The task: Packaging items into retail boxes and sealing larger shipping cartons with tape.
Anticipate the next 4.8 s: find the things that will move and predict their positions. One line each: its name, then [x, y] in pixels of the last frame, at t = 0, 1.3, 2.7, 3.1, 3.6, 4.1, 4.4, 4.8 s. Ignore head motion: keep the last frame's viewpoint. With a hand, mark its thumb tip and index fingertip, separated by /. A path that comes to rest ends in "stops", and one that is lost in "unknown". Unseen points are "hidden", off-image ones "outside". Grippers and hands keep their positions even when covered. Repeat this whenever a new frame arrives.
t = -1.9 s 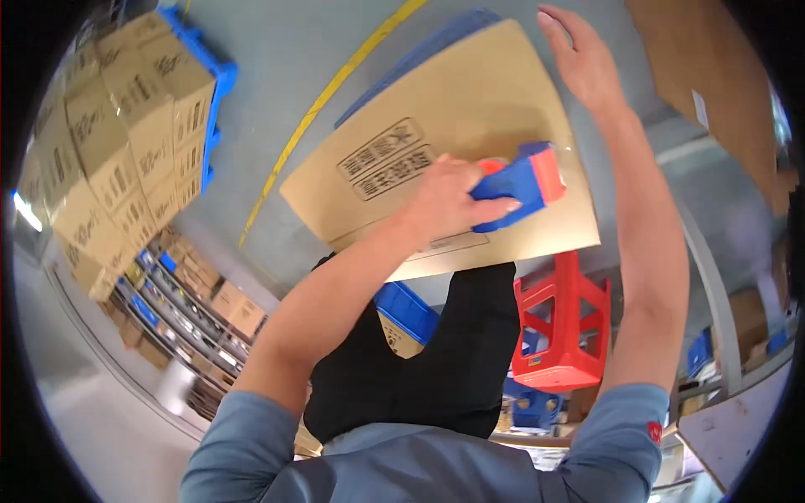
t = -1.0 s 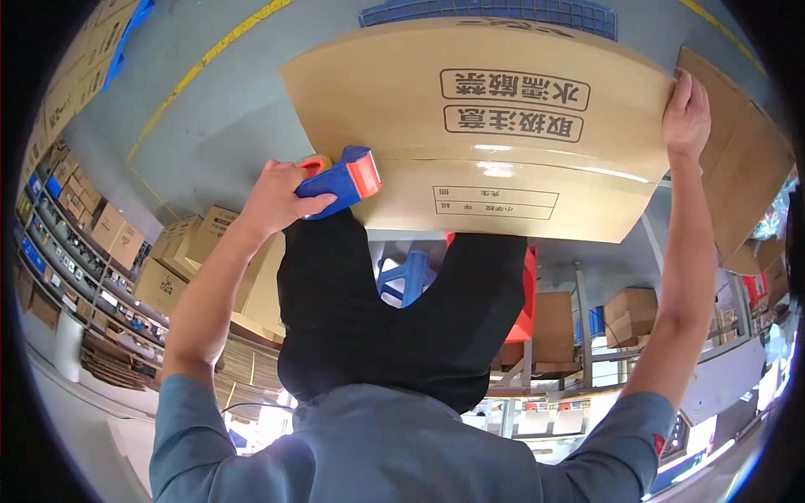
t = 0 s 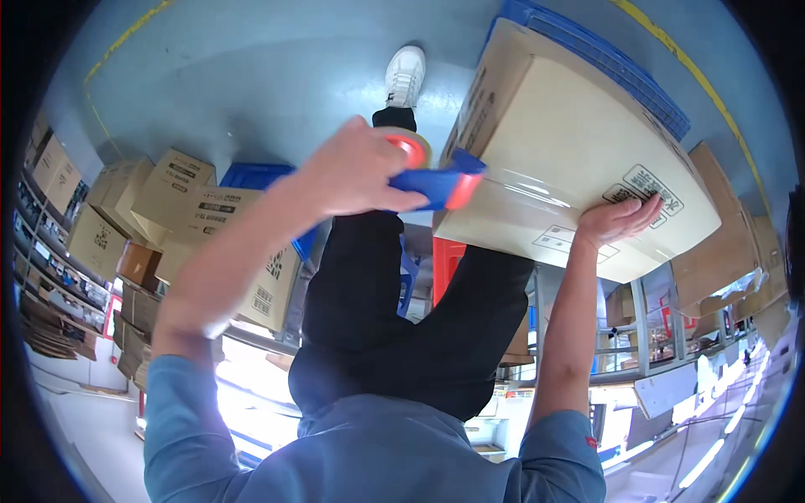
blue and orange tape dispenser: [434, 180] [298, 175] [433, 282] [417, 268] [424, 259] [427, 254] [432, 248] [414, 260]
left hand: [409, 206]/[378, 178] [306, 187]/[291, 180] [433, 306]/[419, 293] [418, 285]/[409, 277] [426, 274]/[418, 266] [429, 269]/[421, 263] [432, 263]/[420, 255] [417, 274]/[406, 260]
right hand: [639, 199]/[657, 191] [452, 168]/[444, 132] [523, 182]/[528, 168] outside outside outside [526, 1]/[533, 9] outside

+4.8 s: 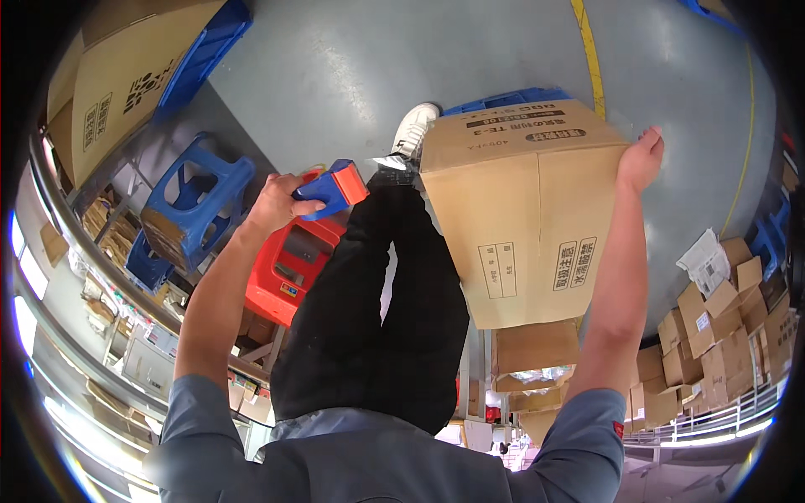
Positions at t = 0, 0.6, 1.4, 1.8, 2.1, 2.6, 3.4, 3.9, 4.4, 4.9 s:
large taped cardboard carton: [526, 211] [526, 211] [526, 211] [526, 211] [526, 211] [532, 209] [519, 207] [518, 197] stops
blue and orange tape dispenser: [330, 191] [347, 156] [403, 237] [494, 264] [494, 264] [494, 264] [494, 264] [480, 256] [510, 326] [537, 327]
left hand: [326, 208]/[316, 185] [354, 162]/[336, 164] [400, 267]/[389, 248] [525, 235]/[531, 196] [504, 185]/[477, 138] [443, 152]/[429, 151] [526, 163]/[526, 131] [456, 282]/[466, 260] [472, 321]/[498, 312] [552, 321]/[555, 313]
right hand: [659, 127]/[647, 129] [657, 127]/[645, 126] [538, 181]/[551, 142] [532, 160]/[542, 132] [537, 135]/[550, 123] [615, 120]/[614, 127] [611, 113]/[595, 127] [614, 223]/[615, 209] [532, 334]/[542, 316] [521, 341]/[525, 327]

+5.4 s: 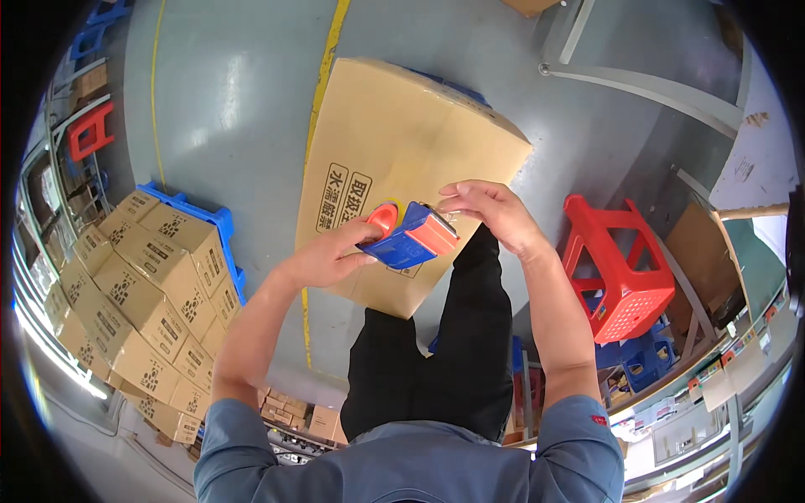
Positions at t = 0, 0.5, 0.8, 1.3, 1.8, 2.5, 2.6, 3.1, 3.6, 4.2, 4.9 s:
blue and orange tape dispenser: [409, 235] [409, 187] [234, 91] [252, 59] [260, 53] [304, 55] [298, 46] [356, 43] [347, 191] [371, 196] [371, 196]
left hand: [370, 263]/[380, 238] [385, 205]/[375, 176] [234, 97]/[227, 82] [252, 56]/[233, 49] [261, 51]/[243, 42] [306, 55]/[285, 45] [306, 56]/[286, 46] [347, 54]/[330, 57] [340, 218]/[330, 202] [421, 106]/[399, 52] [364, 36]/[367, 46]
right hand: [452, 203]/[442, 190] [468, 178]/[470, 164] [578, 176]/[583, 173] [567, 172]/[573, 170] [563, 173]/[571, 172] [530, 150]/[529, 143] [528, 151]/[523, 146] [530, 138]/[503, 136] [436, 130]/[458, 98] [458, 122]/[495, 93] [514, 121]/[509, 127]

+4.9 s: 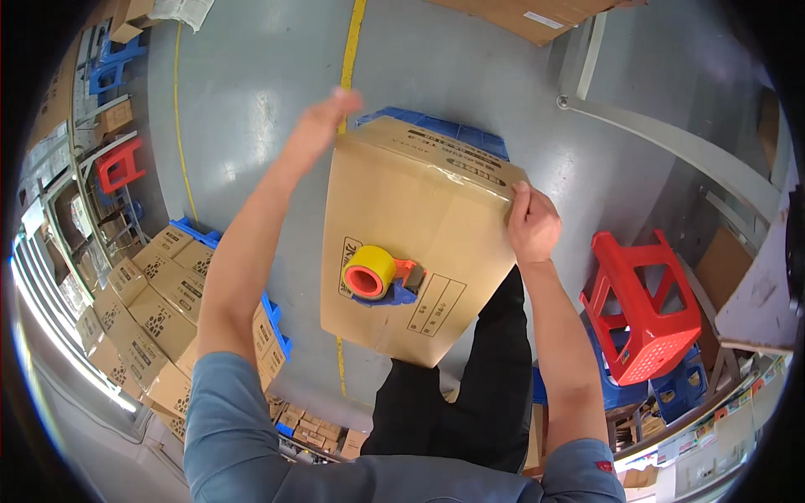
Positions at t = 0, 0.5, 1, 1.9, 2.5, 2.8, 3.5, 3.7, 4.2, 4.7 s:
large taped cardboard carton: [421, 236] [421, 239] [424, 233] [347, 236] [347, 236] [347, 236] [333, 325] [279, 399] [215, 458] [210, 454]
blue and orange tape dispenser: [381, 278] [381, 278] [381, 278] outside [576, 489] hidden hidden hidden hidden hidden
left hand: [359, 107]/[367, 112] [393, 117]/[390, 136] [398, 317]/[379, 296] [467, 501]/[469, 502] [569, 490]/[582, 496] [413, 444]/[419, 436] [307, 397]/[315, 378] [286, 446]/[291, 427] outside/[271, 500] outside/[274, 497]
right hand: [522, 187]/[520, 190] [525, 187]/[517, 190] [534, 179]/[524, 181] [505, 282]/[511, 287] [375, 363]/[392, 356] [345, 233]/[373, 188] [228, 304]/[253, 290] [179, 375]/[191, 361] [165, 469]/[168, 456] [141, 462]/[143, 451]

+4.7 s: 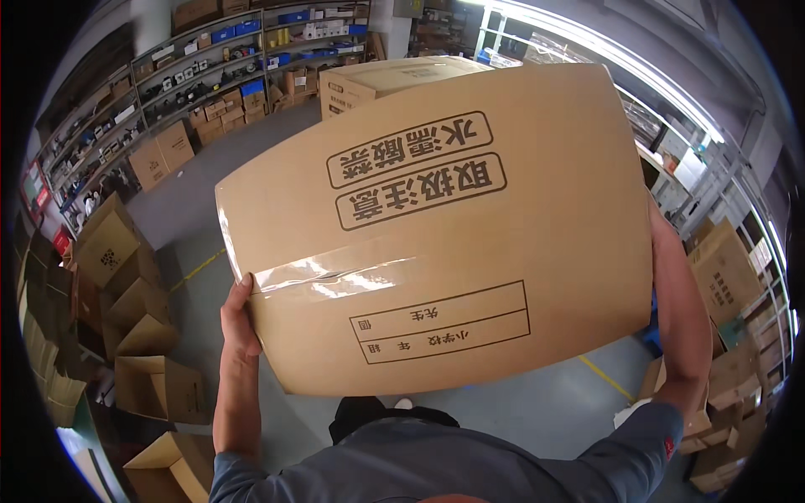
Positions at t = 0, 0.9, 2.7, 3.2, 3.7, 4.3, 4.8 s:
large taped cardboard carton: [440, 239] [429, 232] [419, 122] hidden hidden hidden hidden
open empty cardboard carton: [170, 472] [170, 472] [170, 472] [170, 472] [184, 494] outside outside
left hand: [243, 274]/[264, 262] [242, 193]/[255, 192] [369, 360]/[358, 348] outside outside outside outside
right hand: [617, 165]/[596, 172] [608, 269]/[586, 249] [463, 113]/[452, 106] [224, 348]/[220, 345] [196, 482]/[212, 481] [247, 501]/[253, 502] outside

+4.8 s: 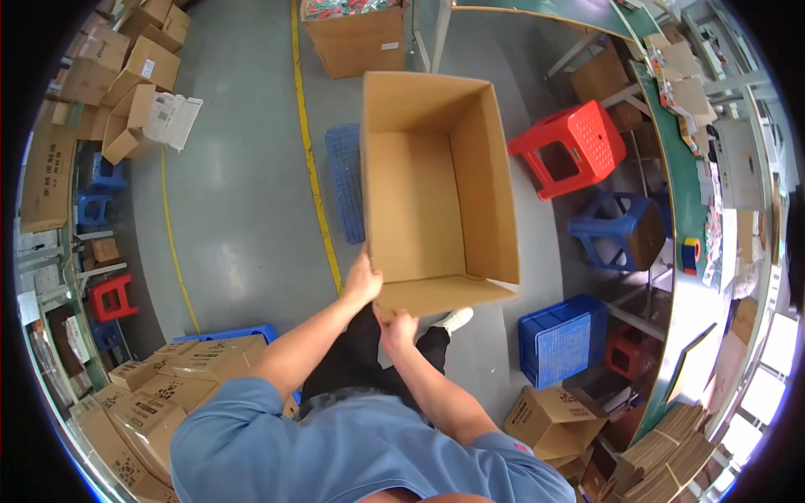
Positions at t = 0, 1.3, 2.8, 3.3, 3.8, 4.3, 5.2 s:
open empty cardboard carton: [434, 195] [446, 136] [408, 113] [408, 110] outside stops
red plastic stool: [569, 148] [560, 136] [533, 89] stops
small retail box with open lid: hidden hidden [637, 3] outside outside stops
left hand: [376, 264]/[372, 235] [480, 248]/[465, 227] [400, 117]/[391, 110] [401, 108]/[383, 105] outside outside outside
right hand: [394, 302]/[403, 292] [583, 144]/[601, 156] [618, 6]/[627, 6] [615, 6]/[617, 9] [566, 12]/[563, 8] [587, 14]/[589, 3] outside

